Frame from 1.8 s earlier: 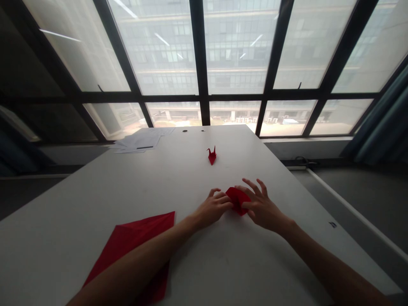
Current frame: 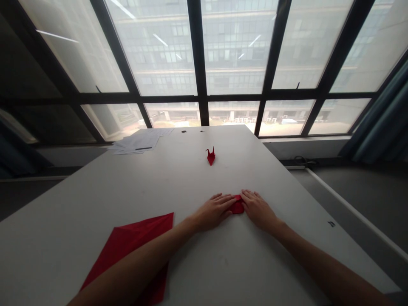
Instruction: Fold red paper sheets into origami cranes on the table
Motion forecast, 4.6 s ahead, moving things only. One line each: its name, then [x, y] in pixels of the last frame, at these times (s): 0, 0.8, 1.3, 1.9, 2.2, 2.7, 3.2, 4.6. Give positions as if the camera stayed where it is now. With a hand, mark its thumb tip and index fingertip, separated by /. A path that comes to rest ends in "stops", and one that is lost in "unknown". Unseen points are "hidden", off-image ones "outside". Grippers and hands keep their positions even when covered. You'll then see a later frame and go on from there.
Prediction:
partly folded red origami paper: [238, 204] [238, 203] [239, 199] [241, 197] [242, 196] [239, 200] [238, 198] [229, 215]
left hand: [231, 212]/[240, 201] [229, 211]/[240, 202] [237, 230]/[242, 206] [230, 217]/[232, 196] [230, 206]/[227, 187] [234, 219]/[233, 198] [218, 199]/[220, 187] [229, 210]/[235, 207]
right hand: [244, 203]/[239, 194] [239, 206]/[241, 191] [243, 205]/[245, 189] [239, 207]/[243, 190] [239, 206]/[246, 189] [239, 207]/[244, 193] [242, 205]/[248, 191] [239, 202]/[234, 194]

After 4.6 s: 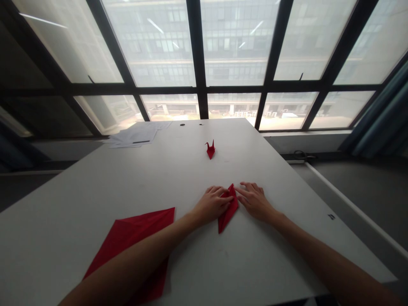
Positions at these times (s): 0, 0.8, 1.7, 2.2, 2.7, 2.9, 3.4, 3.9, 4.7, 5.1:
left hand: [229, 204]/[235, 200] [229, 204]/[235, 201] [229, 204]/[235, 201] [230, 206]/[236, 195] [233, 209]/[237, 195] [232, 206]/[236, 197] [231, 212]/[237, 195] [233, 215]/[236, 192] [232, 208]/[237, 197] [231, 208]/[237, 197]
right hand: [239, 196]/[234, 188] [237, 192]/[232, 188] [238, 191]/[233, 186] [237, 200]/[233, 191] [237, 197]/[233, 190] [236, 200]/[231, 193] [240, 195]/[235, 192] [236, 208]/[233, 189] [240, 196]/[238, 192] [241, 195]/[238, 194]

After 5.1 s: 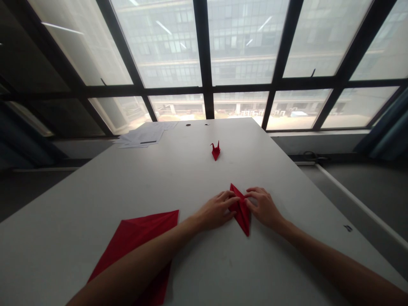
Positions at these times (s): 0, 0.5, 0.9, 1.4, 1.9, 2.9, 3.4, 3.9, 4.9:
left hand: [236, 213]/[243, 201] [235, 211]/[242, 200] [236, 212]/[244, 204] [240, 214]/[241, 215] [237, 214]/[244, 213] [236, 212]/[242, 213] [235, 208]/[235, 210] [235, 208]/[240, 210] [231, 206]/[237, 208]
right hand: [247, 199]/[244, 198] [244, 204]/[240, 204] [246, 200]/[237, 198] [248, 200]/[240, 202] [251, 197]/[242, 187] [251, 195]/[243, 187] [248, 197]/[248, 199] [248, 195]/[250, 197] [250, 198]/[251, 201]

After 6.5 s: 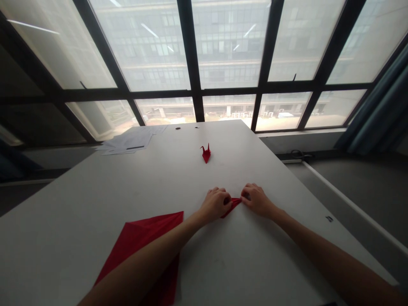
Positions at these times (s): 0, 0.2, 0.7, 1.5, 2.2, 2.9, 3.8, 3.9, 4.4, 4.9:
partly folded red origami paper: [230, 207] [231, 206] [230, 207] [230, 200] [231, 197] [235, 192] [239, 197] stops
left hand: [231, 202]/[229, 205] [231, 202]/[229, 205] [232, 202]/[230, 204] [231, 198]/[235, 192] [234, 209]/[233, 192] [233, 204]/[237, 191] [234, 206]/[242, 200] [235, 206]/[241, 201] [235, 212]/[242, 205] [240, 216]/[244, 197]
right hand: [242, 196]/[243, 198] [243, 194]/[242, 195] [240, 196]/[240, 194] [236, 216]/[233, 193] [236, 211]/[235, 190] [238, 202]/[235, 203] [241, 195]/[240, 197] [240, 196]/[238, 194] [243, 192]/[239, 189] [243, 192]/[238, 189]

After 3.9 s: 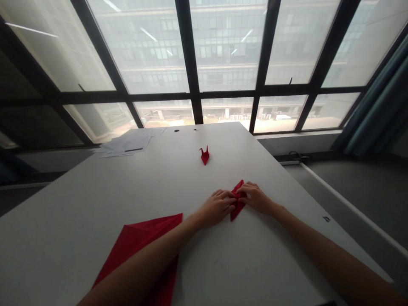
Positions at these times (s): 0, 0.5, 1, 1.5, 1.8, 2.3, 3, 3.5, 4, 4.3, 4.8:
partly folded red origami paper: [238, 200] [239, 199] [238, 197] [238, 195] [236, 195] [238, 194] [239, 199] [242, 203] [243, 207] [242, 205] [241, 204]
left hand: [234, 208]/[240, 203] [234, 214]/[241, 206] [239, 217]/[243, 198] [241, 217]/[238, 197] [238, 212]/[235, 193] [233, 216]/[223, 197] [236, 209]/[231, 195] [229, 199]/[231, 199] [227, 200]/[228, 198] [230, 201]/[231, 196] [230, 200]/[231, 201]
right hand: [239, 197]/[237, 196] [242, 194]/[238, 190] [242, 194]/[236, 191] [242, 193]/[238, 185] [235, 208]/[231, 191] [235, 207]/[233, 189] [244, 192]/[243, 195] [244, 198]/[247, 195] [242, 201]/[247, 200] [243, 203]/[245, 200] [240, 205]/[238, 195]

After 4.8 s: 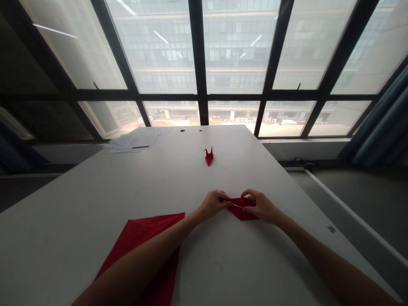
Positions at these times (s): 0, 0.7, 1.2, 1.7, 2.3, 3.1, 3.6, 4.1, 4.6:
partly folded red origami paper: [243, 207] [242, 200] [241, 201] [240, 198] [242, 197] [242, 200] [245, 207] [241, 205] [243, 200]
left hand: [233, 202]/[233, 203] [236, 208]/[240, 194] [237, 210]/[242, 199] [232, 202]/[233, 204] [241, 216]/[245, 199] [238, 212]/[237, 196] [241, 218]/[243, 202] [236, 211]/[241, 206] [239, 213]/[239, 197]
right hand: [242, 208]/[240, 198] [242, 203]/[239, 201] [238, 211]/[236, 193] [242, 202]/[238, 201] [245, 198]/[243, 198] [244, 202]/[241, 200] [247, 201]/[245, 199] [241, 209]/[238, 207] [247, 209]/[237, 197]

